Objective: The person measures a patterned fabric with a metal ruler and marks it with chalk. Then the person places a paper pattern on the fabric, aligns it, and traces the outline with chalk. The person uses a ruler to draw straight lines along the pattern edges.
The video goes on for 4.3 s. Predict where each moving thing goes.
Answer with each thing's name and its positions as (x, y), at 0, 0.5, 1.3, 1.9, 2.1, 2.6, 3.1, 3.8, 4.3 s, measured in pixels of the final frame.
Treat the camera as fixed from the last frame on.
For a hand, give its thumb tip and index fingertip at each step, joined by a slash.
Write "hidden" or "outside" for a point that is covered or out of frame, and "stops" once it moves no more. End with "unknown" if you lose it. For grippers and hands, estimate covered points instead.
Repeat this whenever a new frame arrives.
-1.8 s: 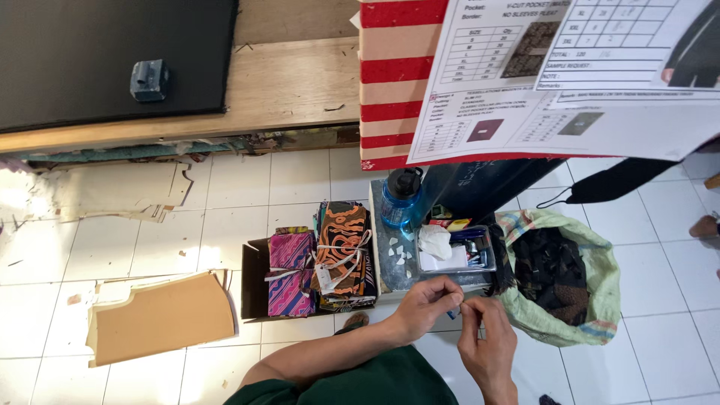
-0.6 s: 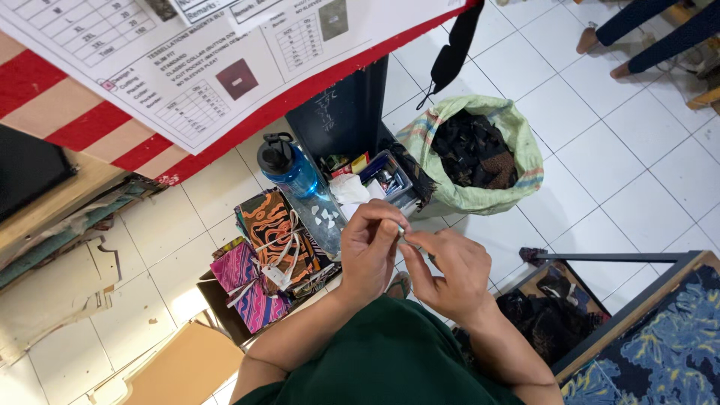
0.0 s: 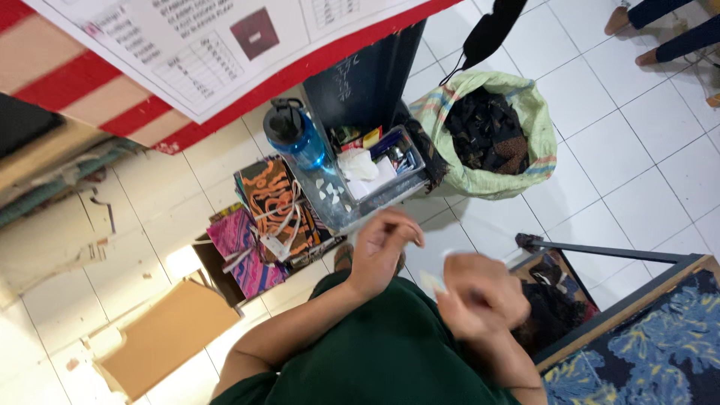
small blue and white wrapper: (435, 285) outside (497, 216) (498, 164) (500, 137) (500, 137) hidden hidden hidden
left hand: (408, 232)/(411, 232) (398, 251)/(402, 251) (454, 264)/(463, 258) (391, 269)/(381, 274) (365, 315)/(359, 318) (369, 313)/(366, 309) (346, 319)/(346, 320) outside outside
right hand: (430, 276)/(446, 275) (460, 389)/(486, 389) (466, 243)/(454, 242) (540, 125)/(521, 134) (537, 112)/(523, 115) (518, 137)/(518, 147) (409, 293)/(418, 292) (269, 374)/(275, 361) outside/(194, 395)

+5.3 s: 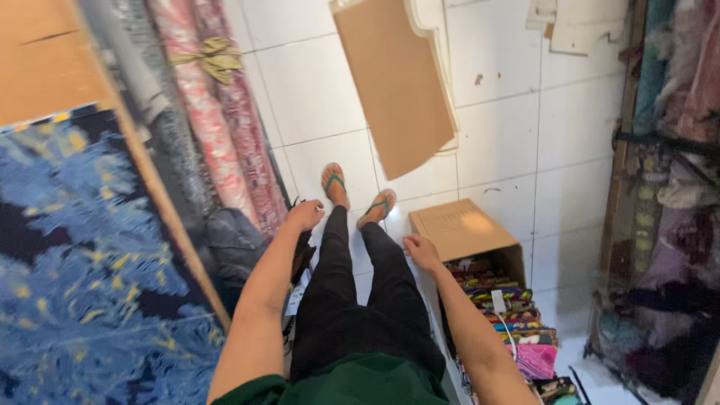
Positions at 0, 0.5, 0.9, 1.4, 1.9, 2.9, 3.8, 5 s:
brown-topped stack of paper patterns: (394, 79) (394, 79) (404, 107) (400, 93) (427, 96) (428, 83) (428, 112) outside
left hand: (325, 212)/(324, 205) (375, 159)/(373, 157) (384, 140)/(375, 138) (375, 136)/(375, 131) (382, 129)/(380, 124) (388, 132)/(390, 130) (374, 189)/(375, 189) (221, 395)/(220, 376)
right hand: (401, 234)/(398, 234) (422, 166)/(422, 167) (415, 147)/(422, 146) (425, 144)/(421, 146) (453, 131)/(456, 126) (444, 130)/(446, 129) (481, 157)/(482, 150) (229, 293)/(233, 269)

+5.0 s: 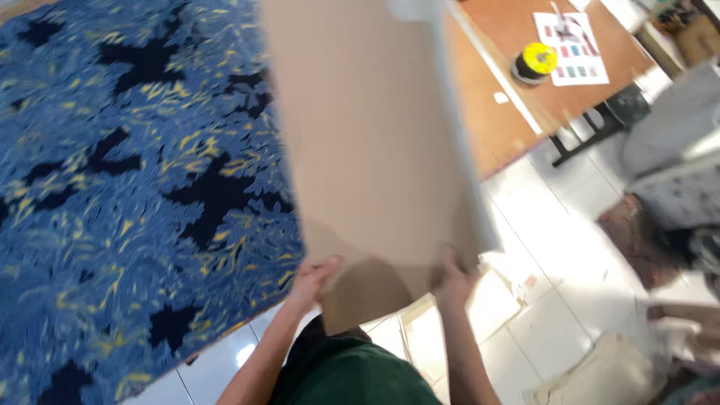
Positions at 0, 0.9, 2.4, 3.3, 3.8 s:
brown-topped stack of paper patterns: (371, 152) (192, 174) (233, 177) (187, 197) (175, 190)
white tailor's chalk: (501, 98) (501, 98) (498, 103) (290, 180) hidden
left hand: (334, 263)/(337, 257) (211, 276)/(199, 275) (369, 266)/(363, 261) (199, 296)/(198, 297) (185, 285)/(168, 272)
right hand: (454, 254)/(460, 252) (318, 220)/(315, 213) (494, 96)/(506, 94) (286, 182)/(288, 172) (270, 179)/(264, 180)

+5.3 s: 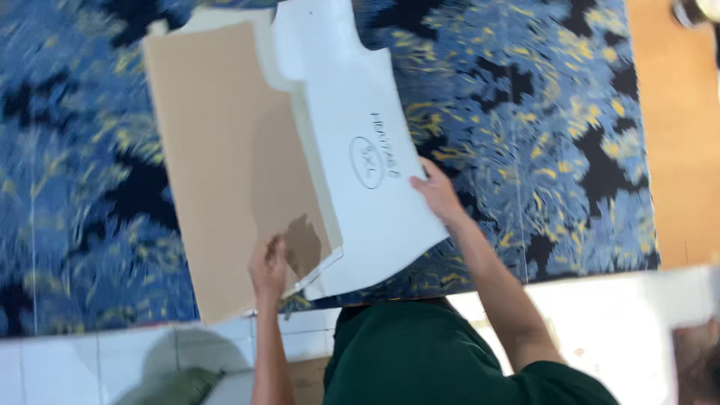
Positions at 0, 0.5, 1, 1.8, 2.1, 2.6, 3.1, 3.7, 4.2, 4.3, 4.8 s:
brown-topped stack of paper patterns: (236, 163) (272, 191) stops
white Heritage 3XL paper pattern: (358, 158) (493, 165) (570, 165) (635, 156) (586, 152) (578, 153) (572, 179) (571, 209) (570, 210) (569, 209) (569, 202)
left hand: (284, 246)/(281, 236) (422, 259)/(422, 253) (528, 275)/(513, 256) (573, 261)/(567, 242) (538, 263)/(527, 248) (525, 261)/(513, 243) (524, 265)/(510, 250) (528, 272)/(517, 252) (529, 275)/(521, 255) stops
right hand: (410, 179)/(409, 161) (561, 229)/(557, 218) (630, 257)/(620, 245) (680, 240)/(675, 231) (649, 232)/(640, 222) (645, 230)/(636, 219) (634, 230)/(640, 231) (631, 237)/(639, 241) stops

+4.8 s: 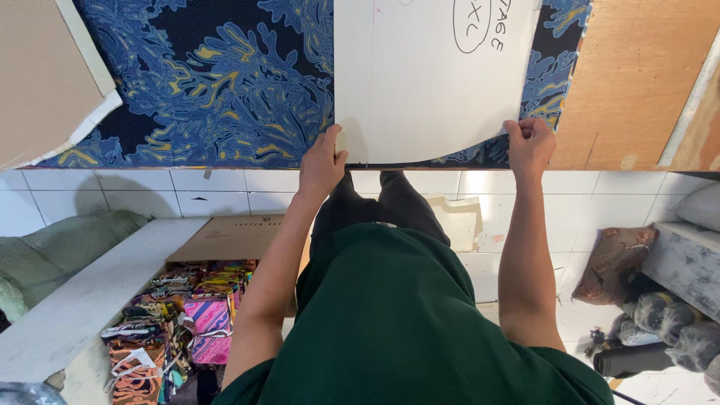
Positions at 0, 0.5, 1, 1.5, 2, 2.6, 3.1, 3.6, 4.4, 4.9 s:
white Heritage 3XL paper pattern: (428, 56) (435, 27) outside outside outside outside outside outside outside (433, 23)
white tailor's chalk: hidden hidden hidden hidden hidden hidden (526, 118) (520, 121) (479, 139) hidden
left hand: (345, 154)/(339, 127) (345, 155)/(338, 127) (345, 154)/(340, 128) (347, 155)/(340, 127) (347, 154)/(343, 120) (350, 154)/(349, 121) (372, 149)/(386, 116) (378, 157)/(394, 114) (366, 152)/(386, 112) (345, 148)/(359, 115)
right hand: (509, 121)/(516, 126) (509, 121)/(519, 127) (512, 119)/(517, 125) (510, 119)/(518, 125) (511, 119)/(522, 126) (513, 120)/(525, 126) (519, 118)/(523, 116) (516, 120)/(521, 118) (461, 136)/(474, 135) (448, 133)/(470, 97)

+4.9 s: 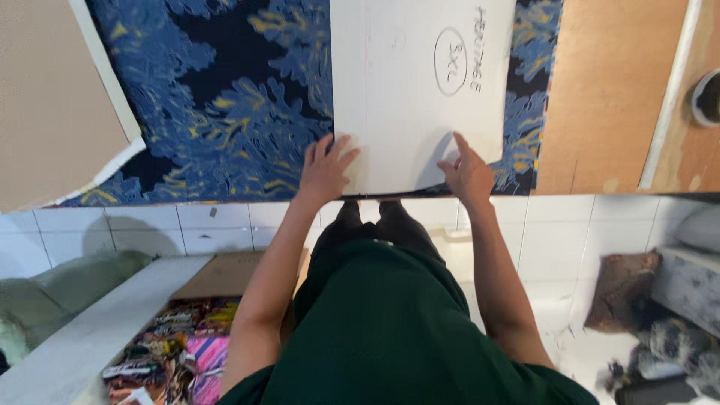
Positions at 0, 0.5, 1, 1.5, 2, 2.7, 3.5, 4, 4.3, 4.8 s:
white Heritage 3XL paper pattern: (419, 73) (418, 110) (419, 101) (417, 66) (422, 31) (425, 13) outside outside stops
left hand: (345, 181)/(357, 152) (341, 185)/(353, 150) (341, 180)/(354, 144) (361, 134)/(363, 108) outside outside outside outside outside outside
right hand: (438, 165)/(456, 133) (437, 165)/(453, 132) (366, 170)/(373, 166) (368, 166)/(375, 163) (364, 148)/(373, 154) (362, 125)/(376, 136) outside outside outside outside

